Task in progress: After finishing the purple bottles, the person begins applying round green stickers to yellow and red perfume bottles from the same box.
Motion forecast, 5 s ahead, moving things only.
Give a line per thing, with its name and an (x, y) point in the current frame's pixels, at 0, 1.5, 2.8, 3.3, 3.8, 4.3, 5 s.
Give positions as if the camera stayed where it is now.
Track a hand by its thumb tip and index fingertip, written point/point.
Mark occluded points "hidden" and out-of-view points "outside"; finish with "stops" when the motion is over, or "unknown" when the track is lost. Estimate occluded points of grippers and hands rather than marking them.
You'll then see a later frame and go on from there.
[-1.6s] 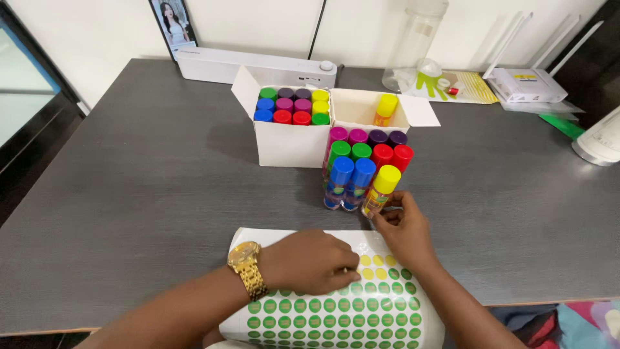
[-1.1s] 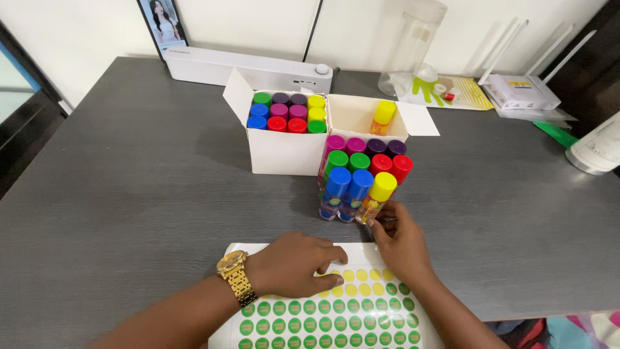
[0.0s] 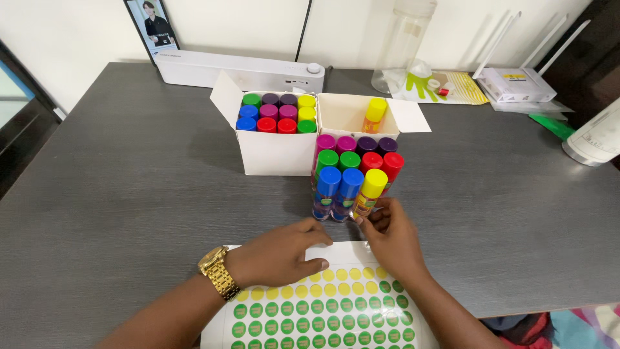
left hand: (326, 266)/(331, 246) (333, 277)/(342, 242) (324, 270)/(308, 275) (328, 270)/(323, 276) (325, 258)/(319, 267) (330, 259)/(305, 269) (321, 290)/(332, 277)
right hand: (359, 218)/(372, 208) (460, 99)/(462, 96) unknown

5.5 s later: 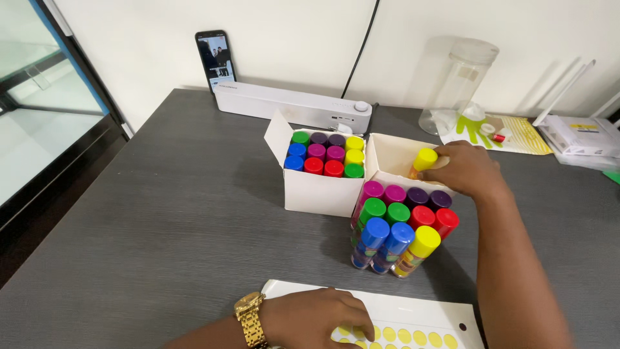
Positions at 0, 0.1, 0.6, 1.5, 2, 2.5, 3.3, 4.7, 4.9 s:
yellow perfume bottle: (420, 169) (420, 169) (469, 125) (341, 302) (333, 286) (335, 280) (326, 291) (336, 289) (336, 293)
yellow bottle cap: (425, 159) (425, 159) (490, 108) (352, 284) (337, 272) (339, 267) (303, 214) (318, 260) (318, 258)
left hand: outside/(370, 341) outside/(370, 340) outside/(378, 326) (330, 235)/(326, 258) (349, 299)/(345, 232) (351, 290)/(344, 230) (305, 218)/(312, 201) (341, 266)/(344, 262) (340, 266)/(346, 262)
right hand: (417, 175)/(434, 152) (417, 173)/(436, 152) (465, 123)/(486, 118) (346, 303)/(344, 268) (338, 291)/(336, 264) (320, 305)/(326, 275) (325, 311)/(312, 280) (333, 304)/(330, 277) (341, 307)/(325, 284)

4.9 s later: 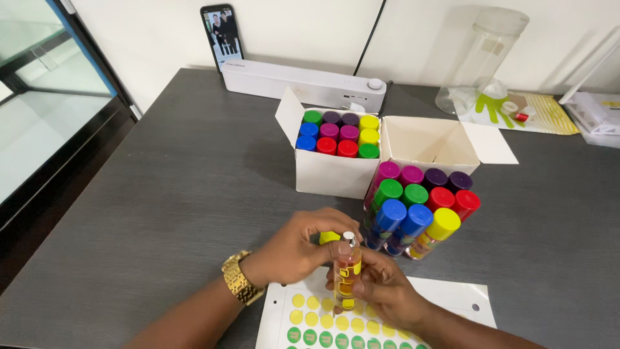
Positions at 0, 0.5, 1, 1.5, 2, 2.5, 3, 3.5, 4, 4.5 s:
yellow perfume bottle: (347, 272) (352, 270) (354, 272) (349, 272) (349, 265) (350, 249) (350, 251) (348, 252) (356, 249) (348, 253)
yellow bottle cap: (329, 238) (331, 232) (332, 227) (333, 222) (341, 232) (354, 218) (348, 220) (345, 220) (357, 219) (341, 224)
left hand: (352, 245)/(359, 241) (336, 244)/(344, 219) (346, 271)/(349, 260) (331, 225)/(346, 192) (341, 237)/(353, 209) (355, 250)/(364, 204) (357, 276)/(352, 210) (330, 215)/(347, 210) (319, 199)/(312, 210) (344, 229)/(343, 212)
right hand: (353, 286)/(335, 264) (352, 283)/(343, 259) (357, 285)/(340, 256) (349, 278)/(337, 255) (352, 272)/(337, 257) (342, 279)/(342, 243) (334, 287)/(346, 257) (345, 279)/(343, 257) (334, 283)/(352, 250) (339, 287)/(333, 247)

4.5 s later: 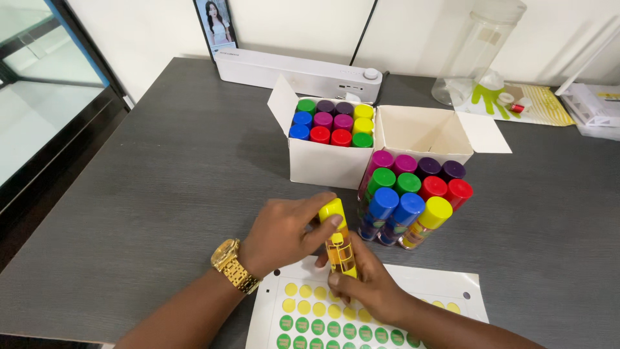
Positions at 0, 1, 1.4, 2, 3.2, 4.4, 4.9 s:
yellow perfume bottle: (339, 242) (337, 248) (342, 243) (338, 240) (351, 242) (467, 312) (465, 318)
yellow bottle cap: (332, 213) (332, 220) (342, 214) (337, 209) (354, 211) (474, 290) (469, 294)
left hand: (335, 218)/(334, 200) (337, 212)/(324, 209) (320, 201)/(297, 212) (309, 190)/(325, 193) outside/(338, 329) outside outside
right hand: (329, 276)/(324, 237) (321, 280)/(332, 245) (327, 271)/(332, 246) (335, 270)/(317, 237) (342, 287)/(331, 247) (436, 333)/(434, 323) (437, 340)/(440, 324)

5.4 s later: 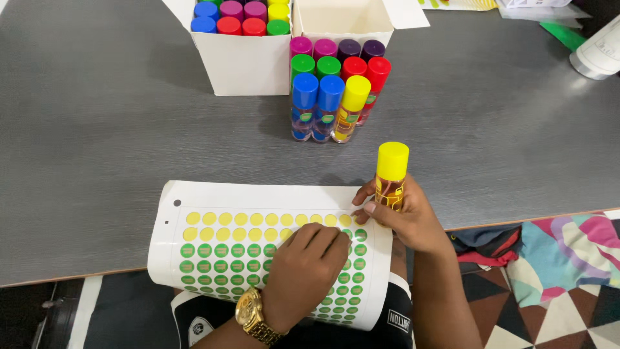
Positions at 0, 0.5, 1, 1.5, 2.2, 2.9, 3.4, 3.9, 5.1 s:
left hand: (341, 236)/(343, 241) (340, 239)/(345, 235) (344, 247)/(346, 234) (340, 241)/(346, 237) (346, 241)/(347, 239) (343, 243)/(347, 240) (352, 243)/(350, 239) (352, 242)/(350, 243) (341, 242)/(352, 241)

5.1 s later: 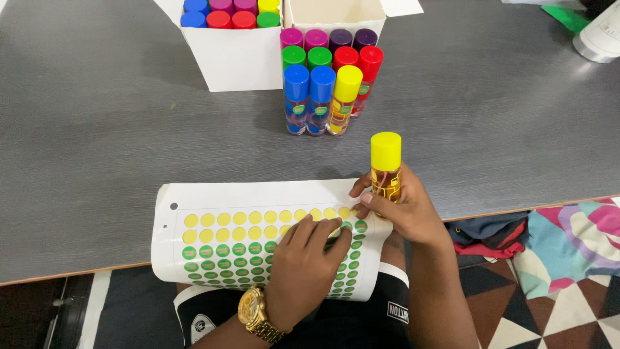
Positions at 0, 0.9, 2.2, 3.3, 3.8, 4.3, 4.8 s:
yellow perfume bottle: (386, 174) (387, 173) (386, 175) (387, 174) (385, 169) (304, 135) (248, 127)
yellow bottle cap: (386, 150) (388, 150) (386, 151) (387, 152) (384, 144) (303, 97) (239, 95)
round green sticker: (347, 227) (347, 227) (347, 227) (350, 226) (287, 220) (280, 216) hidden
left hand: (336, 232)/(347, 230) (345, 226)/(344, 228) (361, 266)/(353, 238) (335, 227)/(343, 228) (280, 221)/(282, 227) (275, 226)/(281, 223) (225, 180)/(232, 185)
right hand: (362, 195)/(366, 182) (364, 195)/(369, 181) (363, 194)/(367, 182) (364, 195)/(369, 181) (363, 188)/(373, 178) (271, 165)/(282, 161) (242, 146)/(239, 123)

